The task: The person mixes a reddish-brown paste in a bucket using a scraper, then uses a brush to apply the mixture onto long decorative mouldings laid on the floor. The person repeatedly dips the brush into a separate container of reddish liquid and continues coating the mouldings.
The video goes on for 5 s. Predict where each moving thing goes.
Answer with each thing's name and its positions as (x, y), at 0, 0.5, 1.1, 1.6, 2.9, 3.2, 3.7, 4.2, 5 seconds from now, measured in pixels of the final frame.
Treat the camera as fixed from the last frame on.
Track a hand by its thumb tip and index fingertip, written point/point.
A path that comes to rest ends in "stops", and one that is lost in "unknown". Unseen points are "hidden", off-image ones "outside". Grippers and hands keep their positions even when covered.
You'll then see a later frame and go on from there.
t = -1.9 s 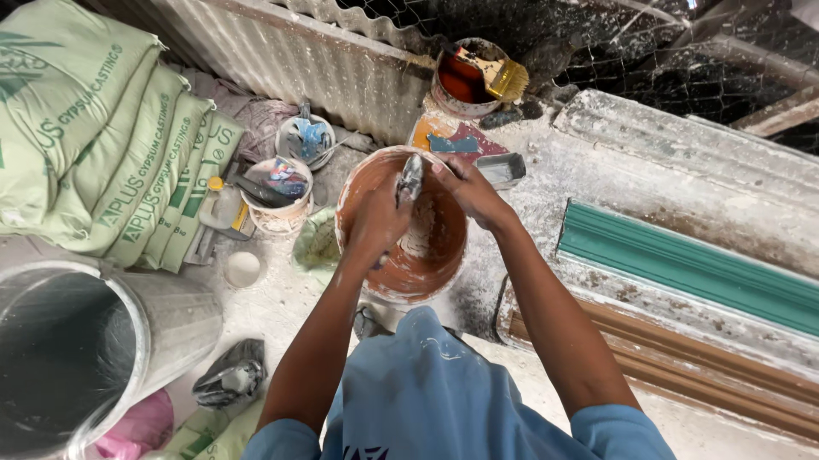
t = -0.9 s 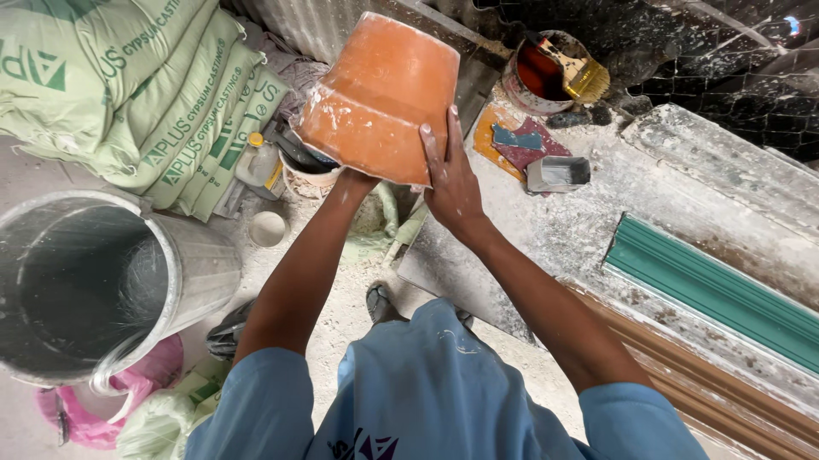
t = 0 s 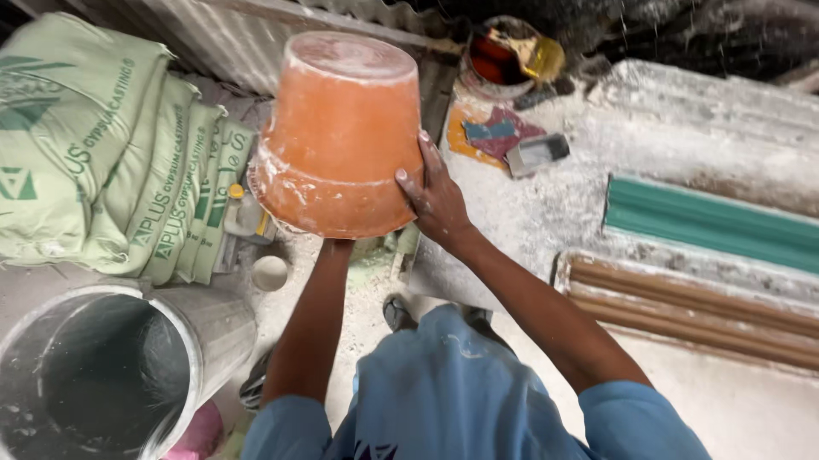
orange plastic bucket: (340, 134) (422, 117) (493, 208) (472, 226) (444, 222) (443, 220) (454, 209) (457, 215) (446, 208)
scraper with purple and yellow handle: hidden hidden (456, 119) (492, 129) stops
wide paintbrush with yellow bristles: (527, 51) (527, 51) (527, 51) (527, 51) (487, 19) (460, 32) (420, 92) (422, 162) (423, 234)
left hand: (356, 197)/(351, 189) (374, 242)/(369, 233) (443, 152)/(439, 142) (477, 80)/(470, 78) (479, 41)/(481, 34) (461, 54)/(460, 42) (404, 101)/(409, 88) (457, 217)/(454, 210) (432, 236)/(430, 227)
right hand: (405, 192)/(395, 175) (456, 190)/(484, 140) (552, 237)/(539, 239) (533, 240)/(517, 245) (504, 230)/(508, 230) (504, 233)/(502, 221) (511, 236)/(500, 237) (498, 262)/(517, 216) (477, 263)/(512, 235)

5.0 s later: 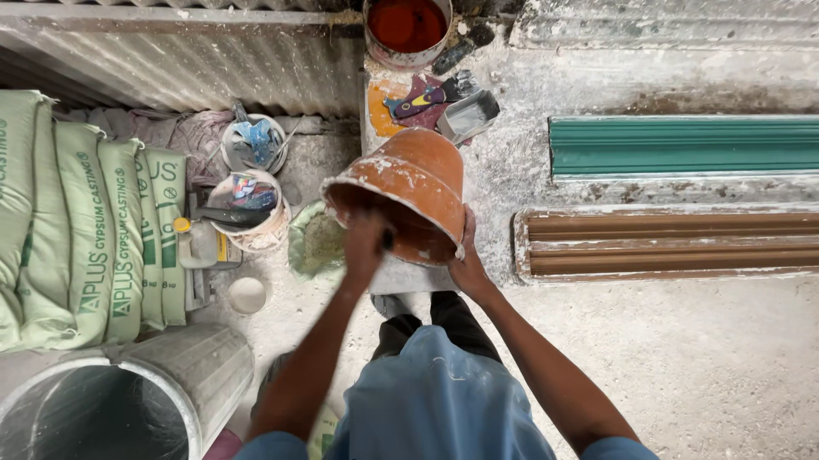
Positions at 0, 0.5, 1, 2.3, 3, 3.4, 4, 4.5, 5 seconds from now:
orange plastic bucket: (399, 197) (403, 195) (417, 193) (454, 250) (409, 230) (395, 224) (404, 228) (403, 226) (399, 221)
wide paintbrush with yellow bristles: (381, 233) (398, 233) (414, 234) (429, 217) (436, 218) (427, 233) (380, 227) (372, 206) (401, 233)
left hand: (393, 230)/(388, 221) (416, 202)/(408, 194) (426, 232)/(421, 222) (426, 212)/(416, 213) (442, 220)/(442, 209) (423, 238)/(425, 237) (374, 212)/(378, 201) (381, 226)/(372, 201) (428, 225)/(421, 217)
right hand: (445, 246)/(473, 208) (460, 247)/(466, 182) (473, 240)/(483, 185) (445, 205)/(412, 191) (389, 180)/(375, 162) (374, 163)/(370, 159) (376, 163)/(374, 166) (400, 161)/(388, 152) (402, 173)/(387, 164)

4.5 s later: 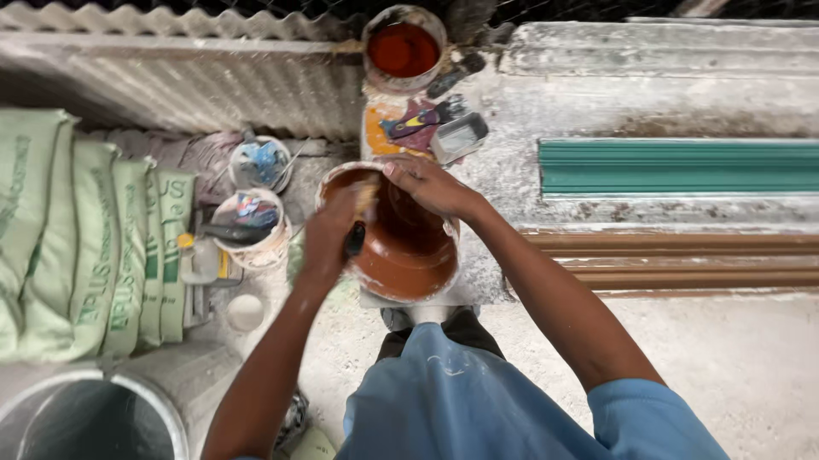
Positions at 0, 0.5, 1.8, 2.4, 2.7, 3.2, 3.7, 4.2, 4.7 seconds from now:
orange plastic bucket: (390, 230) (382, 218) (388, 196) (413, 193) (443, 200) (448, 185) (440, 157) (426, 161) (422, 165)
wide paintbrush with yellow bristles: (362, 211) (391, 238) (352, 204) (298, 153) (337, 132) (359, 62) (379, 39) (381, 22) (376, 31)
left hand: (371, 230)/(363, 207) (417, 230)/(410, 224) (355, 215)/(341, 199) (312, 144)/(308, 140) (347, 134)/(346, 125) (362, 56)/(369, 66) (388, 39)/(370, 54) (388, 23)/(374, 35) (386, 38)/(370, 48)
right hand: (388, 167)/(379, 160) (389, 179)/(376, 171) (423, 154)/(407, 151) (473, 168)/(461, 158) (494, 219)/(502, 207) (488, 220)/(503, 207) (472, 207)/(474, 187) (465, 204)/(471, 193) (461, 205)/(473, 194)

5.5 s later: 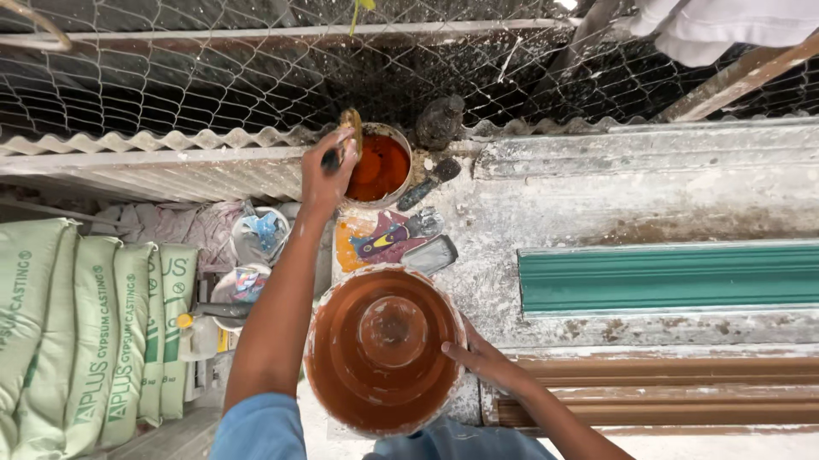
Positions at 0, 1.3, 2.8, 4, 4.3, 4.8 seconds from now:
orange plastic bucket: (384, 349) (379, 354) (377, 266) (377, 266) hidden hidden
wide paintbrush with yellow bristles: (343, 141) (346, 163) (458, 218) outside outside outside
left hand: (351, 148)/(349, 135) (359, 159)/(356, 148) (456, 211)/(453, 195) outside outside outside
right hand: (443, 346)/(465, 314) (440, 337)/(455, 306) (531, 337)/(520, 317) outside outside outside

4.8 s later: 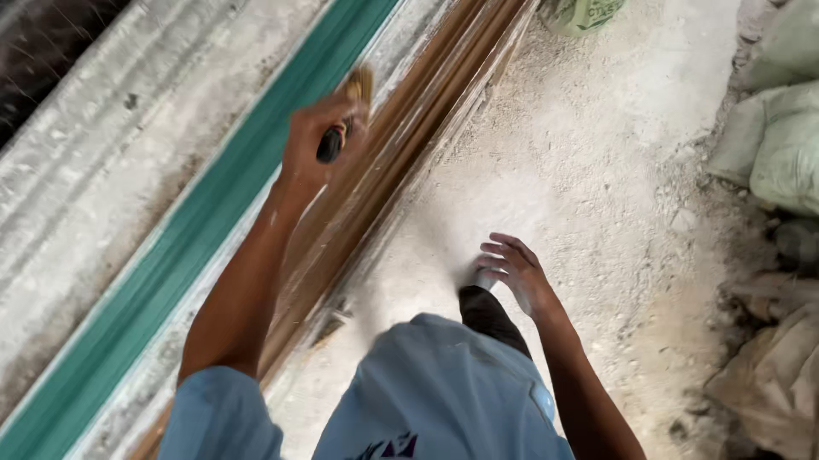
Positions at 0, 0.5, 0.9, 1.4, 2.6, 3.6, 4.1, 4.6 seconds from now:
wide paintbrush with yellow bristles: (348, 112) outside outside outside outside (289, 55) (156, 310) outside
left hand: (378, 115)/(382, 102) outside outside outside outside (299, 62)/(282, 23) (194, 299)/(178, 291) outside
right hand: (514, 255)/(500, 246) (523, 115)/(506, 120) (537, 74)/(521, 81) (537, 69)/(520, 76) (566, 82)/(549, 84) (512, 192)/(495, 190) (484, 302)/(464, 292) (409, 394)/(395, 373)

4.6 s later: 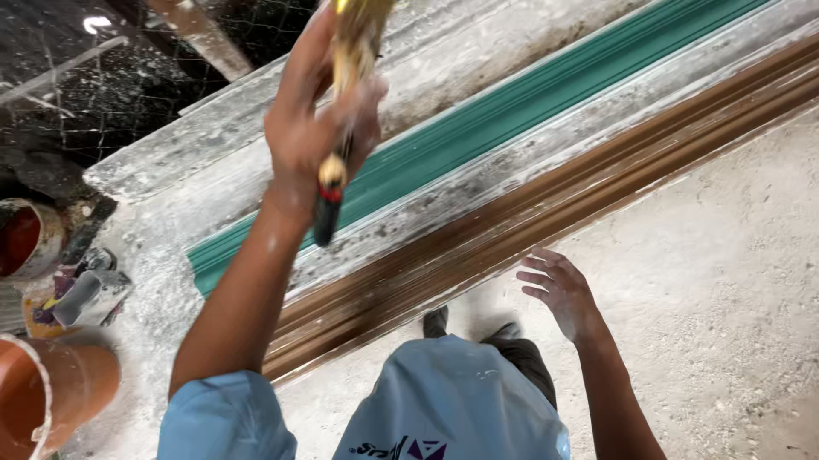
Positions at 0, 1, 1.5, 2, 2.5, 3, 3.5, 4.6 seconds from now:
wide paintbrush with yellow bristles: (348, 89) (87, 255) (186, 333) (160, 368) (226, 334) (385, 256) (513, 179) (706, 82)
left hand: (354, 95)/(344, 62) (105, 258)/(100, 243) (191, 337)/(208, 319) (160, 378)/(177, 354) (232, 343)/(239, 329) (398, 259)/(401, 246) (526, 187)/(523, 177) (721, 83)/(716, 76)
right hand: (552, 260)/(537, 248) (383, 379)/(384, 364) (274, 401)/(283, 387) (290, 412)/(299, 398) (318, 396)/(325, 382) (477, 351)/(471, 334) (573, 281)/(563, 273) (781, 162)/(758, 162)

